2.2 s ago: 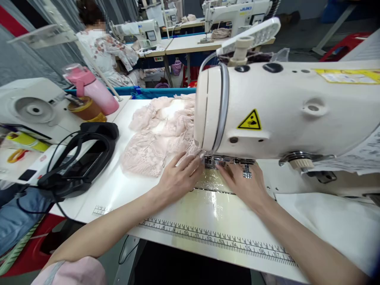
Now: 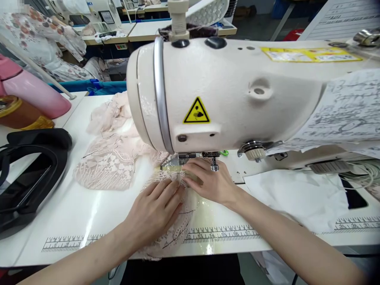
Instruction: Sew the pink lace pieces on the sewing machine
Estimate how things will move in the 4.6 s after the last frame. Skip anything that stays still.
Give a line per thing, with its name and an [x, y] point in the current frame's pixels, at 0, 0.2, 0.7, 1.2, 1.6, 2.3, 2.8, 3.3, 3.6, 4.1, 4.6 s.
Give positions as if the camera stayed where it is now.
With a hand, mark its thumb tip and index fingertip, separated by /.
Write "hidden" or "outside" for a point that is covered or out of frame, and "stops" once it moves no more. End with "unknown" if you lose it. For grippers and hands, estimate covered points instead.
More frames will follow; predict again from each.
pink lace piece: [169, 215] [170, 203] [175, 193] [175, 190] [177, 190] [165, 184] [170, 175] [173, 177] [173, 175] [173, 173] [174, 171]
left hand: [179, 200]/[184, 188] [181, 191]/[186, 173] [180, 182]/[187, 166] [180, 178]/[185, 163] [180, 178]/[184, 162] [173, 229]/[170, 209] [167, 195]/[170, 196] [171, 184]/[176, 191] [174, 186]/[180, 183] [176, 188]/[182, 181] [174, 181]/[185, 176]
right hand: [187, 172]/[186, 168] [196, 168]/[187, 165] [198, 169]/[185, 161] [202, 170]/[186, 161] [200, 168]/[185, 160] [195, 186]/[186, 192] [190, 186]/[186, 190] [186, 186]/[185, 183] [189, 185]/[184, 185] [189, 181]/[184, 184] [194, 174]/[187, 174]

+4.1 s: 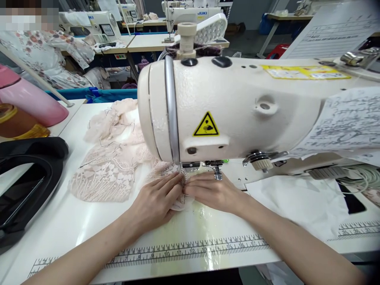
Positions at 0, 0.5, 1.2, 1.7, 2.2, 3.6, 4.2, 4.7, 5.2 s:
pink lace piece: [174, 182] [175, 180] [172, 175] [170, 173] [171, 173] [166, 171] stops
left hand: [178, 197]/[184, 190] [176, 190]/[186, 185] [175, 189]/[180, 184] [166, 184]/[175, 180] [175, 182]/[178, 173] [171, 182]/[182, 175] [171, 182]/[179, 172] [172, 184]/[182, 173] [176, 185]/[181, 171]
right hand: [191, 190]/[186, 193] [196, 183]/[189, 182] [188, 185]/[183, 188] [185, 181]/[178, 185] [190, 177]/[185, 181] [188, 178]/[180, 182] [184, 178]/[180, 178] [185, 182]/[181, 186] [188, 180]/[183, 183]

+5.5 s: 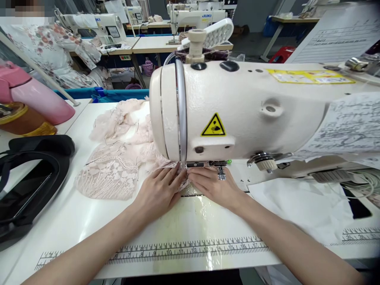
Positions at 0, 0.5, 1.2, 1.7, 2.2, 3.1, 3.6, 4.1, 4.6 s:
pink lace piece: [173, 170] [173, 170] [169, 167] [170, 166] [171, 167] [170, 166] [169, 167] [168, 165] [167, 164]
left hand: [180, 185]/[186, 171] [181, 183]/[186, 168] [173, 181]/[180, 170] [176, 180]/[183, 170] [179, 181]/[183, 169] stops
right hand: [194, 176]/[190, 179] [198, 171]/[191, 174] [193, 176]/[183, 178] [192, 178]/[182, 181] [197, 174]/[189, 179] [198, 173]/[189, 169] [190, 181]/[184, 173] [190, 179]/[184, 169] [189, 178]/[186, 166]

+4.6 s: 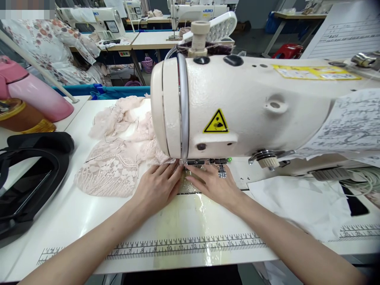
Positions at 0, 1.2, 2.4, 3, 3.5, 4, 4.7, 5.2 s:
pink lace piece: [167, 162] [166, 138] hidden hidden hidden hidden hidden hidden
pink lace piece: [108, 169] [106, 166] [169, 211] [172, 202] [177, 194] [178, 190] [175, 184] [170, 183]
left hand: [181, 178]/[183, 166] [119, 183]/[120, 186] [175, 179]/[171, 177] [169, 176]/[167, 167] [186, 189]/[190, 173] [184, 179]/[188, 166] [183, 179]/[188, 165] [155, 225]/[163, 217]
right hand: [189, 176]/[187, 164] [195, 172]/[195, 166] [193, 177]/[184, 169] [200, 177]/[189, 171] [204, 178]/[193, 182] [202, 174]/[192, 174] [200, 174]/[191, 172] [203, 178]/[190, 182]

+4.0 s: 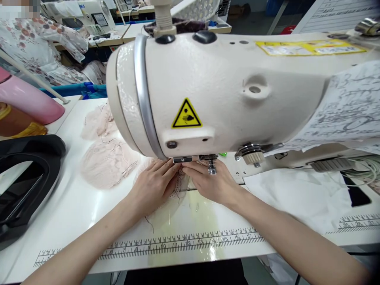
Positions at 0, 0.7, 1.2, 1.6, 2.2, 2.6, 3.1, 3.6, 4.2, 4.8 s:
pink lace piece: [168, 188] [166, 183] [158, 182] [159, 176] [163, 169] [166, 173] [165, 173] [167, 174] [169, 172] [168, 169]
left hand: [176, 177]/[181, 163] [175, 176]/[181, 162] [147, 225]/[155, 216] [149, 195]/[149, 187] [155, 175]/[161, 187] [169, 182]/[181, 168] [164, 181]/[179, 167] [169, 180]/[180, 165] [172, 179]/[180, 164] [168, 178]/[180, 167]
right hand: [194, 171]/[185, 171] [192, 171]/[184, 169] [195, 175]/[182, 179] [184, 182]/[178, 185] [184, 179]/[176, 182] [182, 178]/[176, 183] [180, 177]/[175, 182] [183, 175]/[178, 180] [190, 172]/[183, 171] [188, 169]/[183, 174]

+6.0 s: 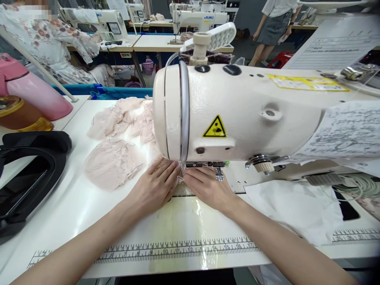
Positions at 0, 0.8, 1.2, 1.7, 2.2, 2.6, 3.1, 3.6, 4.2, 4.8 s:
pink lace piece: [174, 169] [174, 165] [174, 165] [174, 168] [174, 175] [174, 173] [173, 180] [171, 180] [173, 179] [176, 175]
left hand: [175, 182]/[182, 169] [178, 180]/[181, 168] [178, 180]/[184, 168] [173, 180]/[177, 180] [172, 184]/[179, 174] [170, 188]/[176, 193] [178, 198]/[185, 173] [169, 190]/[183, 170] [178, 190]/[183, 169] [176, 187]/[185, 169]
right hand: [190, 177]/[185, 180] [196, 172]/[191, 173] [197, 174]/[190, 168] [197, 173]/[189, 174] [189, 182]/[183, 183] [182, 197]/[184, 202] [184, 195]/[183, 200] [179, 196]/[179, 199] [189, 187]/[185, 194] [203, 174]/[194, 179]

